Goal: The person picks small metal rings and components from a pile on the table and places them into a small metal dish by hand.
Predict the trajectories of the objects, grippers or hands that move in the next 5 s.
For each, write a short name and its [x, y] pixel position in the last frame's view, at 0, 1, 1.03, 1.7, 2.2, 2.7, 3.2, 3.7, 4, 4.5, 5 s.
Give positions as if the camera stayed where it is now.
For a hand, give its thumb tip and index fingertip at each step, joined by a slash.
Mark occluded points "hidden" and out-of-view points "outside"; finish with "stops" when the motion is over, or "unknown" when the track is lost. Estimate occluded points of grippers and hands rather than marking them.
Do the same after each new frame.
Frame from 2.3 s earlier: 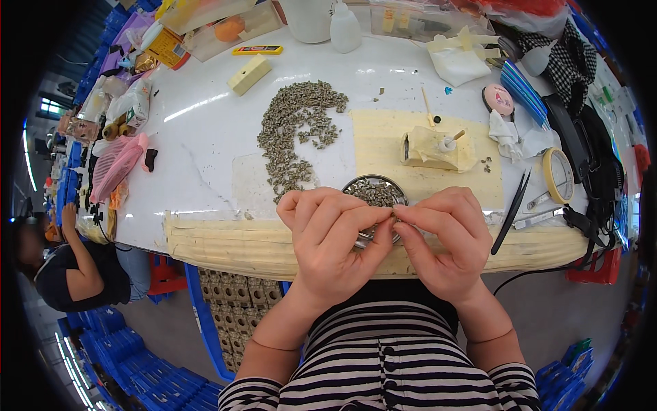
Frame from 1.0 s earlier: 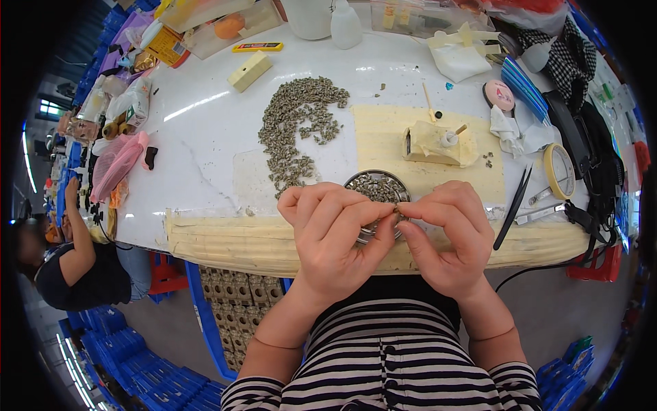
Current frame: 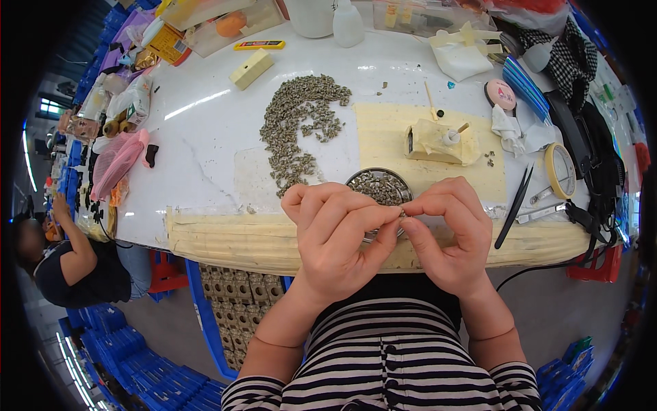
small metal component: [402, 215] [400, 209] [400, 209] [400, 199] [313, 173] hidden hidden hidden hidden hidden hidden
left hand: [388, 219]/[389, 211] [383, 215]/[385, 208] [383, 215]/[386, 208] [383, 209]/[384, 203] [309, 184]/[307, 176] [315, 136]/[311, 131] [360, 188]/[364, 174] [400, 218]/[398, 205] [304, 105]/[293, 105] [311, 92]/[290, 96] [306, 98]/[291, 102]
right hand: [401, 222]/[410, 210] [402, 219]/[411, 206] [402, 219]/[410, 206] [414, 210]/[417, 200] [418, 209]/[419, 200] unknown

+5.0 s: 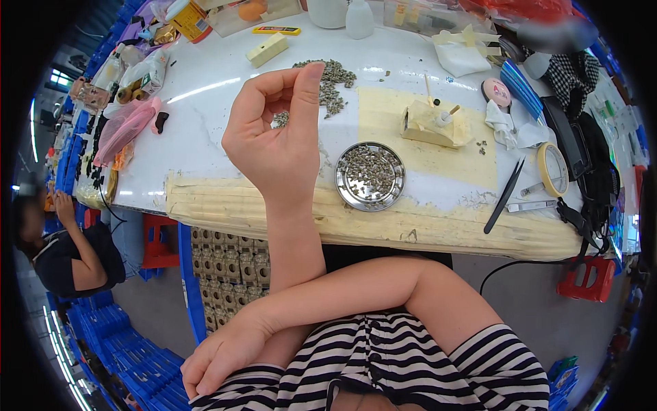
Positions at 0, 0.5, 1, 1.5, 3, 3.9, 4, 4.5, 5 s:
left hand: [315, 69]/[302, 73] [327, 73]/[316, 78] [346, 105]/[360, 120] [393, 157]/[393, 162] [391, 174]/[393, 160] [394, 174]/[394, 162] [393, 175]/[395, 161] [390, 176]/[395, 173] [395, 177]/[392, 160]
right hand: [201, 394]/[206, 406] [203, 401]/[207, 408] [292, 325]/[284, 319] [408, 168]/[407, 152] [407, 168]/[407, 150] [409, 174]/[413, 168] [409, 175]/[412, 170] [405, 175]/[408, 163] [410, 172]/[414, 162]

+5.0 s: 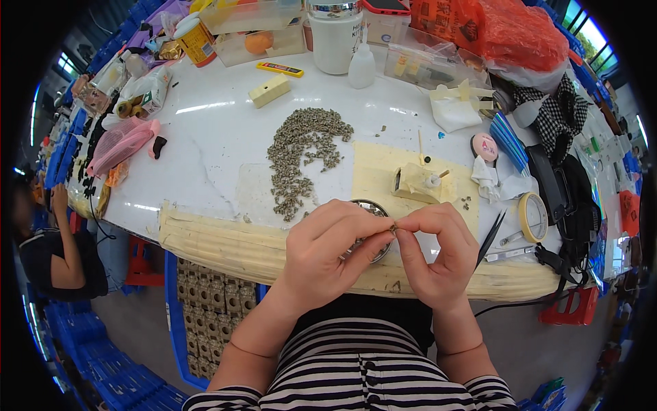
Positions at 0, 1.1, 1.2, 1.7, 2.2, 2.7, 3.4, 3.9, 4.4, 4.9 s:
left hand: [386, 236]/[385, 221] [381, 232]/[389, 224] [381, 232]/[389, 224] [382, 236]/[387, 227] [380, 235]/[385, 225] [382, 239]/[385, 229] [351, 236]/[357, 225] [294, 219]/[292, 196] [308, 169]/[308, 162] [362, 158]/[379, 158]
right hand: [399, 230]/[404, 223] [397, 227]/[403, 226] [397, 225]/[403, 226] [399, 228]/[396, 231] [397, 230]/[397, 231] [399, 232]/[400, 233] [408, 218]/[411, 219] [410, 219]/[413, 219] [401, 230]/[401, 225] [386, 172]/[379, 161]

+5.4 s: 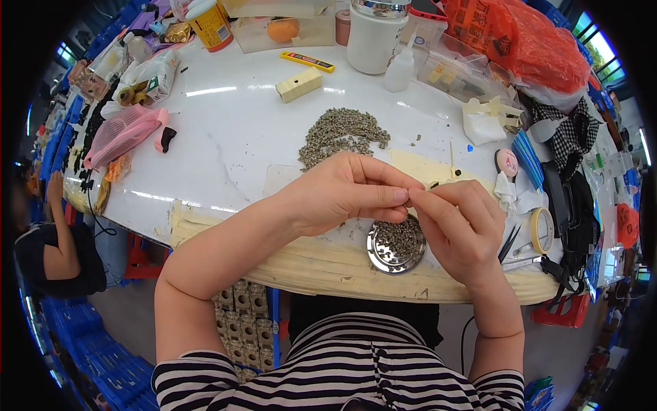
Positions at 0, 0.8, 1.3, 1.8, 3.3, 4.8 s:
small metal component: hidden [420, 208] [418, 209] [415, 208] [412, 227] [409, 220]
left hand: [403, 192]/[418, 190] [408, 225]/[414, 210] [400, 216]/[411, 201] [402, 217]/[403, 207] [390, 231]/[411, 218] [395, 224]/[402, 213]
right hand: [426, 206]/[420, 187] [425, 210]/[430, 204] [421, 210]/[427, 205] [420, 210]/[425, 202] [418, 222]/[406, 223] [414, 222]/[406, 223]

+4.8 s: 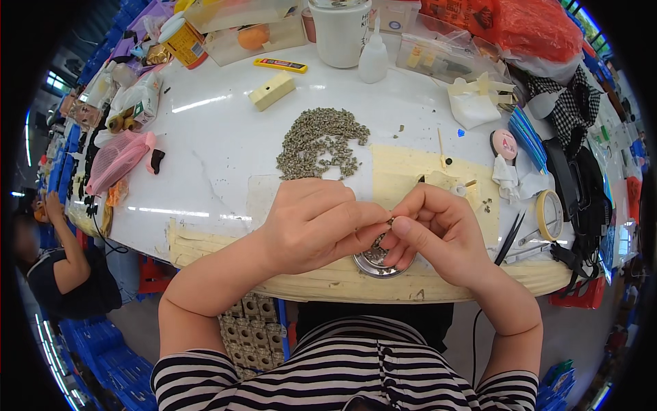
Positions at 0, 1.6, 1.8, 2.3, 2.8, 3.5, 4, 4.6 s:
small metal component: [391, 220] hidden hidden hidden [393, 205] [395, 208] [391, 210] [386, 205]
left hand: [377, 225]/[380, 214] [297, 125]/[400, 154] [312, 132]/[410, 161] [378, 205]/[387, 206] [376, 214]/[383, 202] [379, 228]/[383, 207] [371, 220]/[385, 204] [368, 219]/[377, 200]
right hand: [395, 222]/[390, 224] [385, 219]/[383, 204] [383, 221]/[388, 210] [398, 212]/[398, 201] [403, 206]/[403, 202] [402, 208]/[403, 202] [396, 211]/[389, 207] [398, 212]/[390, 205]

